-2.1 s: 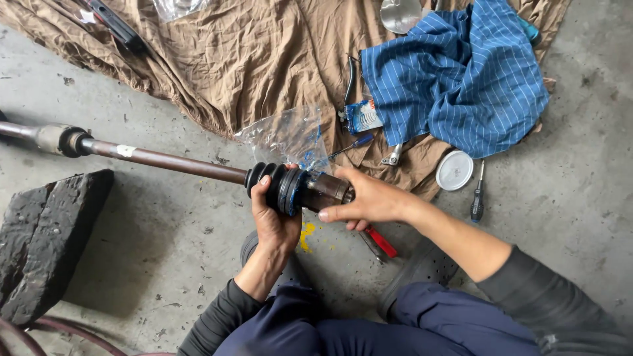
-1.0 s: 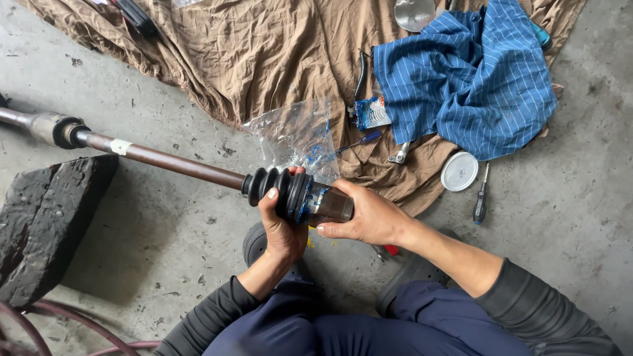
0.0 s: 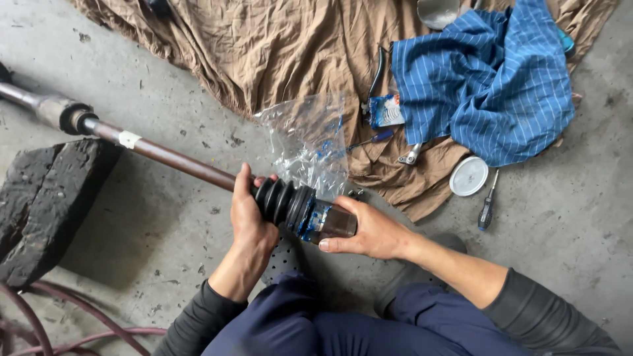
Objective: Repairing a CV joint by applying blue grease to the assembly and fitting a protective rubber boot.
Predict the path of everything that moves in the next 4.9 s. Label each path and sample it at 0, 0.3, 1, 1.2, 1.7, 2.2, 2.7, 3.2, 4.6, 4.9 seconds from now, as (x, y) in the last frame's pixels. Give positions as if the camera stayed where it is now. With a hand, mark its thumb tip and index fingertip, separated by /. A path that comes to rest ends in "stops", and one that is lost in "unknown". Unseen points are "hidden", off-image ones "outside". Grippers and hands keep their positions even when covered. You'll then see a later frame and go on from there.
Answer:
left hand: (242, 165)/(254, 185) (252, 169)/(258, 186) (254, 166)/(260, 183) (256, 163)/(258, 180) (251, 167)/(255, 184) (250, 167)/(254, 184) (251, 178)/(262, 165) (258, 181)/(270, 176) (266, 185)/(266, 181) (272, 183)/(270, 180)
right hand: (323, 249)/(327, 220) (325, 250)/(330, 222) (328, 239)/(340, 201) (333, 240)/(337, 193) (326, 234)/(337, 200) (337, 243)/(338, 191) (340, 235)/(342, 184) (331, 246)/(337, 192) (317, 238)/(335, 193) (318, 232)/(337, 194)

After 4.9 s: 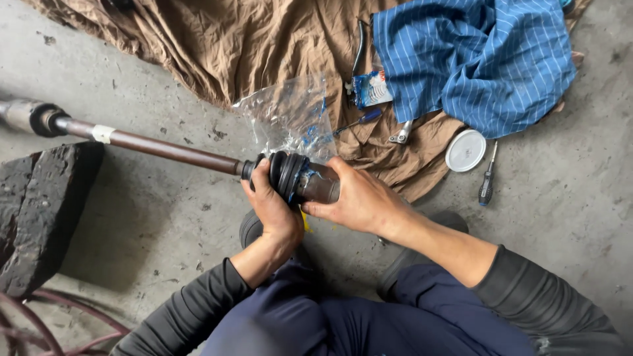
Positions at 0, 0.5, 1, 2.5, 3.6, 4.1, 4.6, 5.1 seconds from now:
CV axle shaft with black rubber boots and metal joint housing: (196, 157) (197, 164) (182, 167) (244, 176) (239, 158) (232, 157) (236, 167) (229, 170)
left hand: (261, 165)/(260, 162) (251, 169)/(263, 156) (231, 175)/(254, 152) (297, 161)/(293, 162) (282, 168)/(287, 153) (288, 153)/(293, 160) (297, 159)/(300, 165) (296, 165)/(299, 167)
right hand: (308, 212)/(328, 173) (316, 217)/(334, 167) (315, 179)/(318, 180) (363, 215)/(366, 164) (358, 170)/(340, 178) (351, 187)/(339, 182) (356, 192)/(349, 179) (356, 191)/(339, 185)

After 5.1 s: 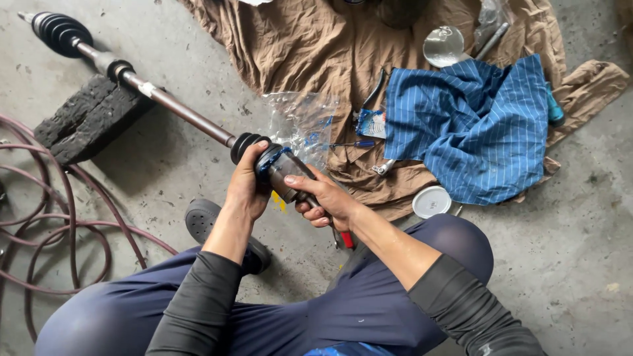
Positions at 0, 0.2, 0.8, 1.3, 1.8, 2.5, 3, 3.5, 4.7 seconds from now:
CV axle shaft with black rubber boots and metal joint housing: (199, 122) (203, 120) (201, 122) (200, 122) (199, 125) (194, 127) (191, 131) stops
left hand: (262, 143)/(271, 148) (267, 140)/(272, 148) (263, 143)/(277, 144) (265, 149)/(278, 155) (254, 152)/(273, 147) (253, 160)/(279, 159) (255, 165)/(276, 165) (252, 163)/(265, 159) (244, 160)/(264, 156)
right hand: (288, 179)/(288, 174) (288, 178)/(293, 174) (281, 191)/(292, 160) (279, 194)/(291, 166) (276, 193)/(289, 160) (277, 195)/(293, 152) (279, 195)/(288, 160) (280, 174)/(281, 160) (276, 171)/(280, 163)

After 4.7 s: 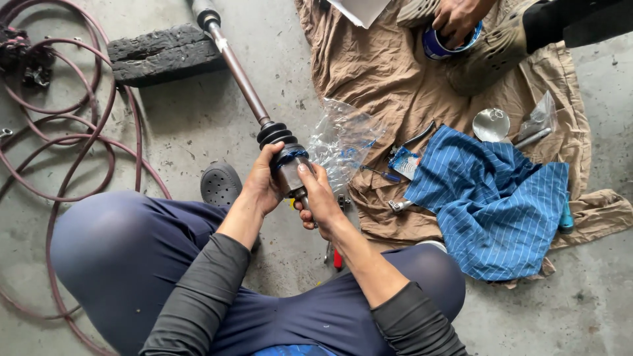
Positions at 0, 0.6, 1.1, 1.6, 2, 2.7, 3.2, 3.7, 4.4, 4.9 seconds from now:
CV axle shaft with black rubber boots and metal joint housing: (247, 91) (248, 87) (239, 72) (235, 70) (230, 73) (233, 75) (248, 77) (246, 95) (256, 95) (261, 95)
left hand: (277, 142)/(293, 150) (284, 131)/(298, 146) (295, 127)/(302, 137) (281, 118)/(303, 127) (265, 125)/(308, 131) (269, 128)/(308, 136) (287, 135)/(320, 142) (280, 148)/(312, 154) (289, 150)/(317, 158) (303, 151)/(317, 152)
right hand: (302, 166)/(304, 163) (294, 170)/(322, 157) (298, 157)/(307, 158) (290, 167)/(324, 145) (281, 177)/(321, 136) (278, 168)/(317, 146) (288, 181)/(324, 153) (276, 195)/(327, 169) (285, 191)/(329, 179) (301, 185)/(326, 185)

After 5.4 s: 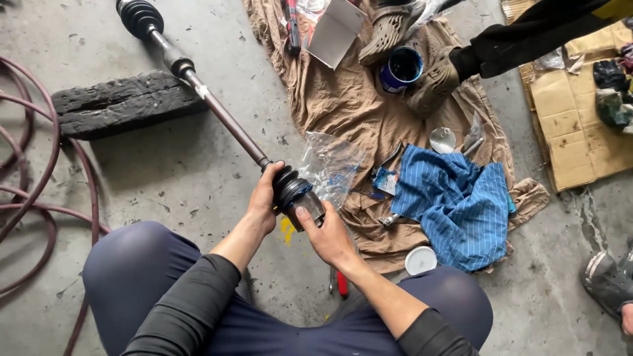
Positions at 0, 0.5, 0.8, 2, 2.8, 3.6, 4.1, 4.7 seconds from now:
CV axle shaft with black rubber boots and metal joint housing: (239, 133) (234, 128) (230, 129) (241, 122) (250, 111) (249, 111) (245, 121) (247, 114)
left hand: (282, 164)/(288, 170) (281, 152)/(276, 160) (278, 153)/(279, 161) (296, 154)/(290, 156) (307, 163)/(286, 144) (304, 166)/(280, 145) (299, 163)/(288, 152) (285, 160)/(303, 153)
right hand: (299, 210)/(309, 204) (297, 211)/(308, 205) (291, 218)/(311, 196) (306, 222)/(329, 179) (303, 211)/(332, 172) (305, 212)/(328, 174) (297, 218)/(327, 179) (314, 211)/(357, 175)

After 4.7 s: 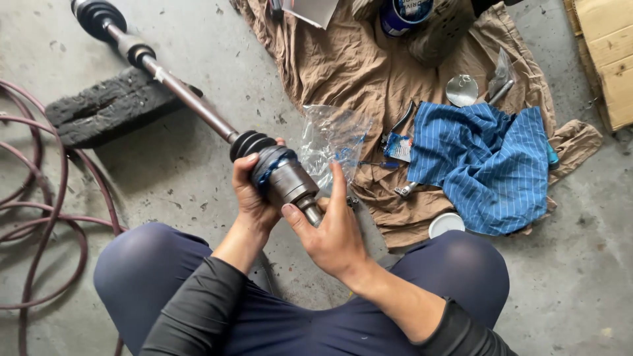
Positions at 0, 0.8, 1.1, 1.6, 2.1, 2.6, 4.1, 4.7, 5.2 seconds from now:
CV axle shaft with black rubber boots and metal joint housing: (202, 111) (210, 115) (230, 116) (210, 121) (210, 121) (213, 123) (200, 120) (202, 120) (218, 124)
left hand: (257, 155)/(283, 142) (242, 168)/(269, 148) (252, 169)/(271, 147) (247, 165)/(279, 148) (251, 164)/(282, 150) (257, 166)/(275, 148) (250, 172)/(273, 156) (258, 172)/(269, 166) (273, 180)/(280, 170)
right hand: (290, 211)/(341, 162) (291, 225)/(328, 176) (299, 230)/(331, 184) (290, 222)/(319, 178) (291, 219)/(320, 177) (298, 213)/(323, 173) (291, 199)/(298, 179) (303, 182)/(298, 188) (301, 160)/(300, 205)

